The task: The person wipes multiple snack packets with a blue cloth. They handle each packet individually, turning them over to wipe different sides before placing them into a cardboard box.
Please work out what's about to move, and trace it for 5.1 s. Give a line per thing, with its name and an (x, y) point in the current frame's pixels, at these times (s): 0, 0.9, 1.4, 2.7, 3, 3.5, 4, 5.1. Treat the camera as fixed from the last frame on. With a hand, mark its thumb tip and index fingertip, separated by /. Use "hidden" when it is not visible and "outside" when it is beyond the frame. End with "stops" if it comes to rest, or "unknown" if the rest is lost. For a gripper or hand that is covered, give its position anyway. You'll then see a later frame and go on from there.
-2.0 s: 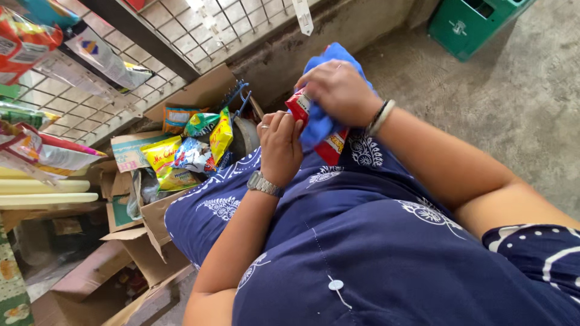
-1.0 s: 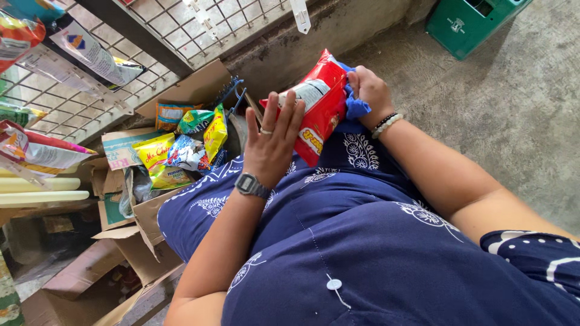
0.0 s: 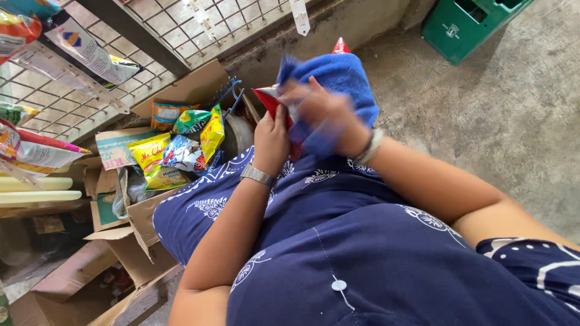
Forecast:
blue cloth: (337, 86) (338, 94) (332, 99) (330, 90) (361, 64) (352, 93) (337, 73) (330, 91)
red Cheez-It snack packet: (295, 104) (295, 100) (298, 111) (310, 98) (282, 90) (294, 116) (306, 114) (294, 98)
left hand: (279, 109)/(285, 107) (286, 118)/(293, 127) (280, 124)/(290, 128) (295, 129)/(301, 106) (241, 114)/(245, 102) (283, 116)/(300, 110) (291, 122)/(289, 112) (291, 123)/(294, 113)
right hand: (303, 107)/(289, 92) (293, 125)/(285, 91) (340, 59)/(336, 55) (331, 63)/(322, 53) (384, 21)/(365, 15) (310, 127)/(295, 117) (352, 79)/(341, 75) (312, 113)/(297, 104)

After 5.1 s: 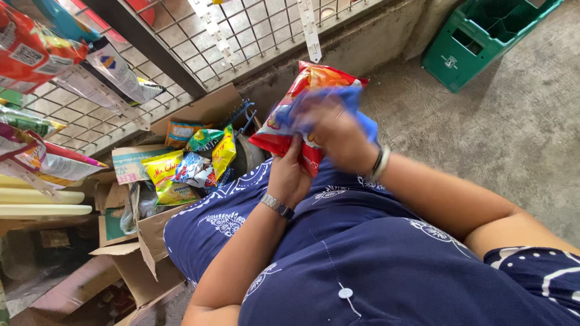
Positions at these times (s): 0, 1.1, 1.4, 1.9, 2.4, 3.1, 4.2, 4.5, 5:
blue cloth: (335, 107) (317, 106) (315, 105) (353, 109) (321, 121) (189, 81) (179, 78) (197, 74) (279, 87)
red Cheez-It snack packet: (301, 113) (313, 136) (314, 140) (264, 121) (207, 127) (221, 119) stops
black and yellow Piattos snack packet: (120, 74) (120, 74) (120, 74) (120, 74) (120, 74) (107, 61) (119, 64) (129, 50) (223, 93)
left hand: (298, 137)/(300, 127) (313, 154)/(300, 127) (309, 159)/(302, 134) (253, 155)/(237, 138) (196, 147)/(189, 152) (125, 85)/(107, 82) (127, 110)/(135, 109) (120, 107)/(113, 106) (222, 88)/(219, 95)
right hand: (318, 127)/(304, 119) (321, 99)/(309, 97) (323, 95)/(314, 95) (385, 57)/(369, 69) (321, 91)/(332, 108) (130, 36)/(125, 11) outside/(140, 10) (156, 23)/(161, 20) (247, 50)/(246, 43)

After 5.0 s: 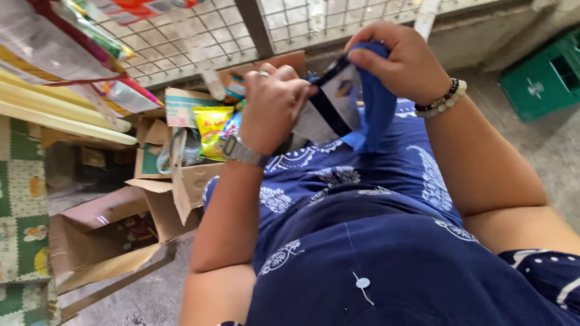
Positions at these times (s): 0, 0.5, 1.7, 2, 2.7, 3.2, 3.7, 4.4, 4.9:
blue cloth: (376, 104) (459, 133) (474, 143) (440, 123) (426, 115) (502, 145) (474, 131) (481, 137) (465, 126)
black and yellow Piattos snack packet: (328, 104) (355, 86) (381, 149) (392, 148) (397, 142) (396, 142) (384, 153) (384, 157) (408, 146)
left hand: (314, 89)/(306, 93) (335, 59)/(312, 88) (370, 155)/(355, 173) (366, 153)/(353, 171) (359, 157)/(344, 168) (384, 159)/(355, 133) (394, 170)/(366, 139) (396, 174)/(373, 140) (380, 158)/(352, 122)
right hand: (357, 55)/(357, 45) outside (414, 149)/(408, 120) (447, 143)/(440, 116) (451, 136)/(442, 114) (537, 131)/(517, 119) (410, 144)/(402, 125) (408, 149)/(396, 128) (466, 155)/(458, 134)

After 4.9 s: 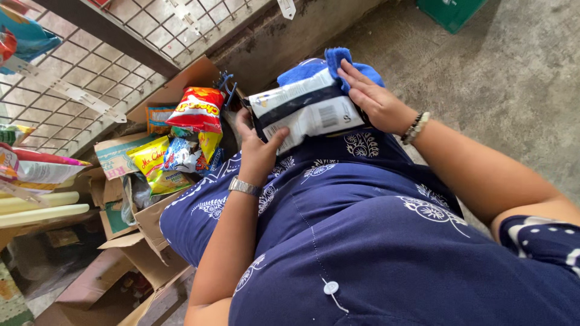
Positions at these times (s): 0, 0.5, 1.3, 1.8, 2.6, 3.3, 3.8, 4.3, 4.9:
blue cloth: (340, 69) (351, 76) (370, 67) (354, 81) (360, 91) (347, 78) (343, 95) (343, 103) (346, 86)
black and yellow Piattos snack packet: (306, 109) (302, 106) (308, 104) (289, 96) (273, 56) (294, 101) (299, 85) (299, 104) (286, 101)
left hand: (286, 130)/(248, 109) (281, 128)/(261, 103) (259, 142)/(262, 116) (273, 136)/(276, 119) (230, 85)/(240, 81) (286, 132)/(294, 137) (285, 131)/(292, 133) (284, 131)/(291, 137) (277, 127)/(284, 126)
right hand: (353, 95)/(340, 78) (364, 79)/(350, 69) (385, 29)/(367, 28) (320, 120)/(298, 101) (400, 52)/(377, 45) (304, 111)/(285, 91) (305, 132)/(284, 111) (316, 69)/(309, 49) (297, 119)/(279, 96)

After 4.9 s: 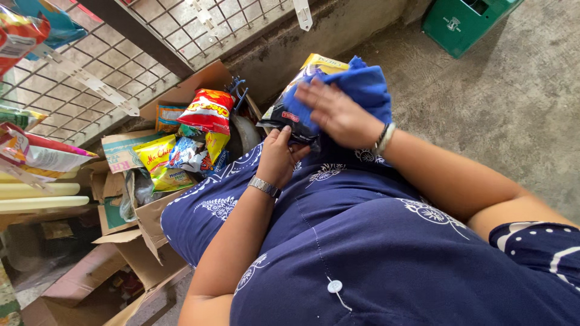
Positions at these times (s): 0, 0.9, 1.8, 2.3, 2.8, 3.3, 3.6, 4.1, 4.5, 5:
blue cloth: (361, 91) (362, 88) (379, 56) (338, 73) (340, 100) (318, 88) (334, 87) (358, 85) (305, 79) (337, 99)
black and yellow Piattos snack packet: (299, 101) (303, 93) (301, 97) (313, 124) (313, 114) (326, 127) (317, 140) (314, 126) (292, 115) (175, 132)
left hand: (288, 127)/(295, 126) (285, 123)/(296, 120) (268, 114)/(277, 109) (288, 146)/(295, 135) (291, 127)/(296, 124) (300, 134)/(303, 115) (297, 134)/(298, 118) (266, 130)/(282, 135) (240, 120)/(256, 106) (161, 159)/(178, 154)
right hand: (311, 119)/(295, 95) (329, 114)/(315, 88) (411, 21)/(385, 11) (335, 94)/(325, 83) (309, 137)/(294, 118) (343, 71)/(334, 64) (322, 109)/(310, 99) (364, 67)/(341, 65) (342, 88)/(334, 94) (361, 64)/(359, 87)

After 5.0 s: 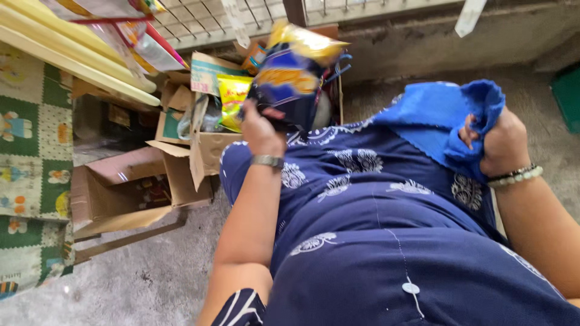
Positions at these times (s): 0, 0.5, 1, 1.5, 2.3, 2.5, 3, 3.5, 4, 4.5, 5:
blue cloth: (444, 118) (436, 116) (291, 89) (218, 80) (210, 75) (212, 73) (256, 72) (361, 33) (501, 93) (535, 81) (492, 83)
black and yellow Piattos snack packet: (292, 77) (257, 99) (256, 83) stops
maroon and white Nova snack packet: (150, 50) (150, 50) (150, 50) (132, 45) (133, 54) (131, 43) (210, 76) (273, 43) (398, 30) (427, 93) (409, 107)
left hand: (246, 96)/(262, 99) (238, 109)/(247, 104) (195, 97)/(179, 97) (135, 62)/(111, 62) (95, 84)/(103, 83) (90, 77)/(100, 78) (188, 59)/(184, 48) (253, 18)/(247, 19) outside (381, 94)/(383, 99) (381, 115)/(385, 120)
right hand: (494, 94)/(476, 117) (478, 63)/(451, 73) (266, 40)/(258, 59) (150, 31)/(157, 28) (130, 6)/outside (155, 17)/(140, 8) (227, 53)/(228, 49) outside outside (569, 82)/(545, 65) (442, 92)/(445, 63)

